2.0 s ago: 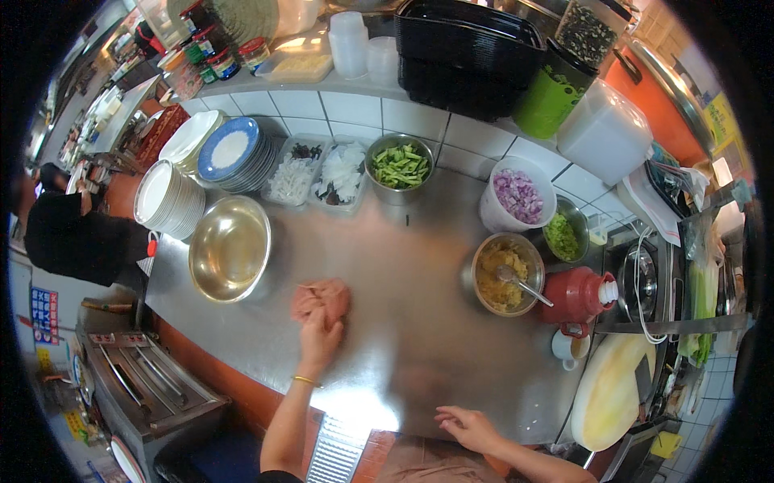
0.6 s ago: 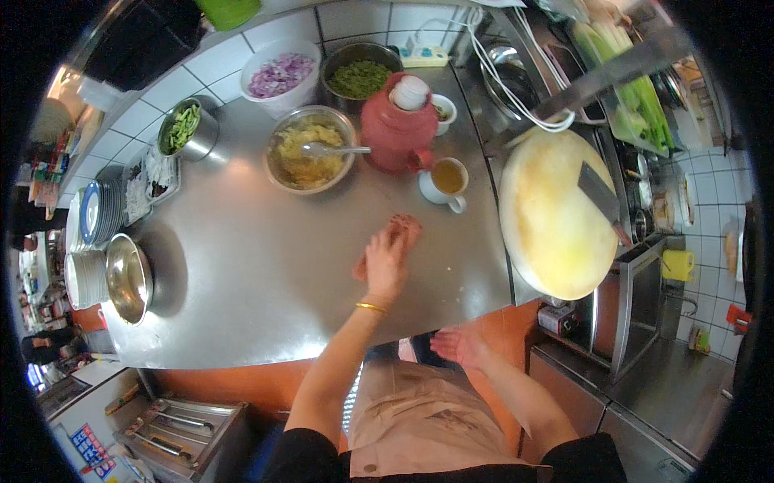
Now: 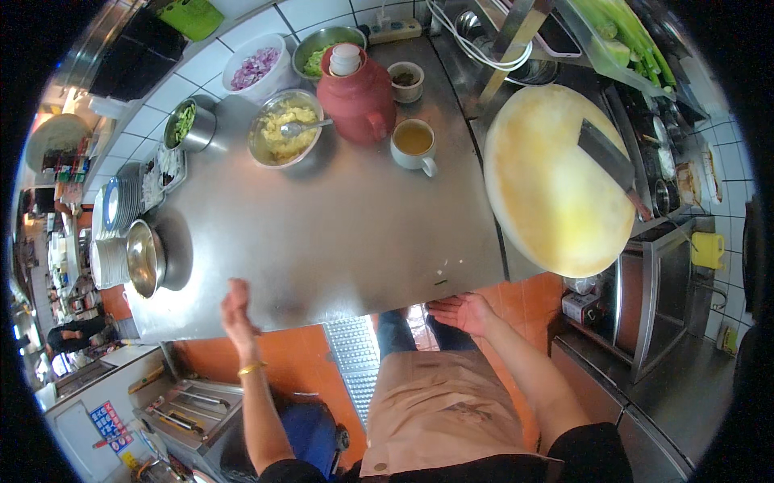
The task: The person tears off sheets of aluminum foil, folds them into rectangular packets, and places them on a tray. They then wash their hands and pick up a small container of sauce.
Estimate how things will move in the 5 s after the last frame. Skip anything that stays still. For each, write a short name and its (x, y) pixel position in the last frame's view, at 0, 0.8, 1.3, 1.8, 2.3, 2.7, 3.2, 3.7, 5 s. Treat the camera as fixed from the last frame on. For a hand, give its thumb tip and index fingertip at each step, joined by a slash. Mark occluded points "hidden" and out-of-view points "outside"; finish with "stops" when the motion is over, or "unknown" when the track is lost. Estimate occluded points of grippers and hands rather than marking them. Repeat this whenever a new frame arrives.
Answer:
pink cleaning cloth: (237, 297) (481, 288) (379, 242) (386, 220) stops
left hand: (240, 304)/(232, 288) (483, 300)/(491, 281) (365, 254)/(368, 241) (526, 272)/(549, 262) (653, 311)/(662, 309) (682, 308)/(680, 308) (692, 310)/(691, 312) (695, 291)/(699, 292) (701, 309)/(707, 293)
right hand: (456, 290)/(436, 298) (478, 276)/(455, 283) (502, 294)/(488, 298) (706, 351)/(703, 340) (656, 293)/(659, 293) (674, 286)/(670, 285) (678, 304)/(678, 295) (683, 294)/(684, 282) (702, 286)/(699, 263)

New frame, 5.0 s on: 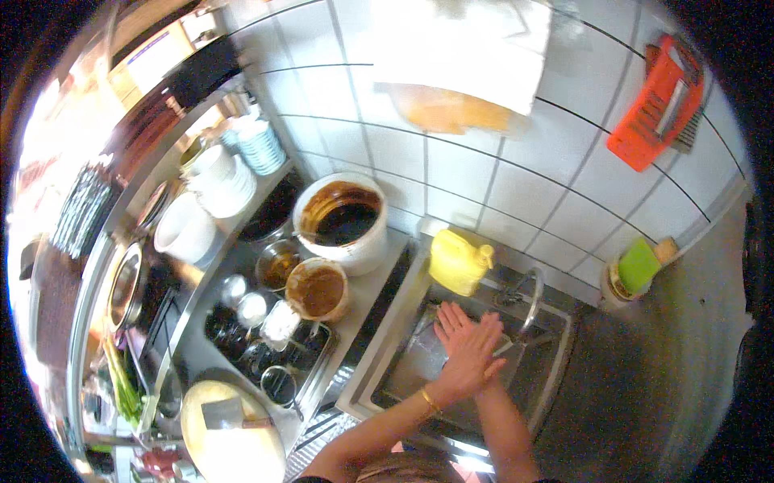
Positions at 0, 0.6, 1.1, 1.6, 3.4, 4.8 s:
left hand: (505, 357)/(500, 321) (522, 336)/(519, 314) (528, 336)/(529, 316) (509, 320)/(505, 309) (425, 408)/(429, 395) outside
right hand: (495, 310)/(464, 294) (514, 328)/(503, 316) (513, 324)/(500, 321) (509, 331)/(496, 323) (478, 358)/(479, 352) (220, 195)/(222, 201)

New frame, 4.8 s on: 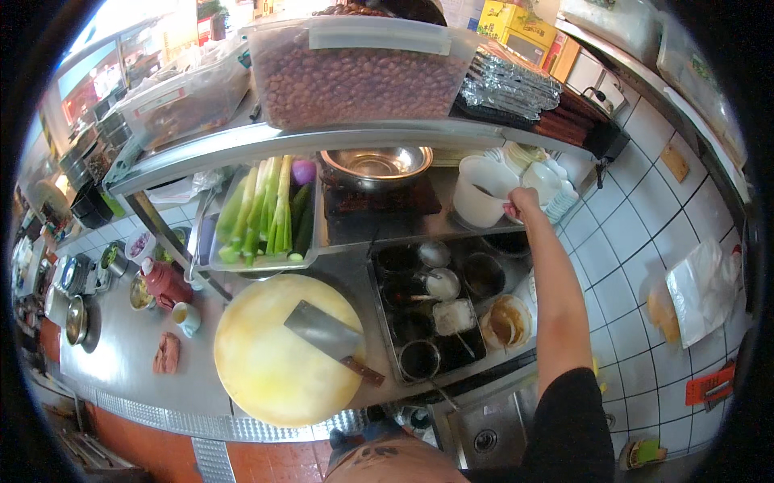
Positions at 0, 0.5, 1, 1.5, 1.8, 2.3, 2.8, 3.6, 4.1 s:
white plastic sauce jug: (484, 191) (496, 276) (483, 372) (479, 367) (478, 368) (480, 367) (481, 365) (348, 378) (192, 377)
left hand: outside (270, 480)/(270, 476) outside outside outside outside outside outside outside
right hand: (511, 194)/(509, 200) (543, 247)/(538, 248) (526, 336)/(526, 339) (515, 330)/(518, 336) (513, 330)/(517, 338) (515, 327)/(519, 331) (515, 323)/(519, 328) (406, 339)/(384, 320) (199, 359)/(194, 355)

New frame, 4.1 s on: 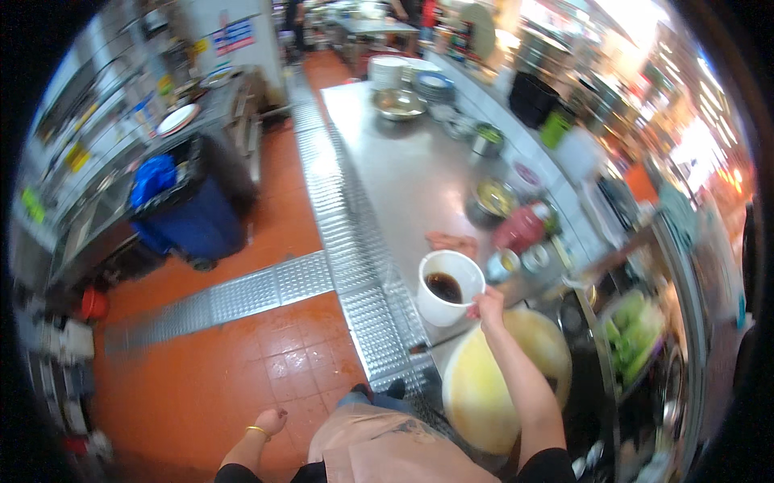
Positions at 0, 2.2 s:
left hand: (287, 417)/(286, 414) (83, 387)/(85, 388)
right hand: (476, 296)/(474, 287) (133, 308)/(136, 307)

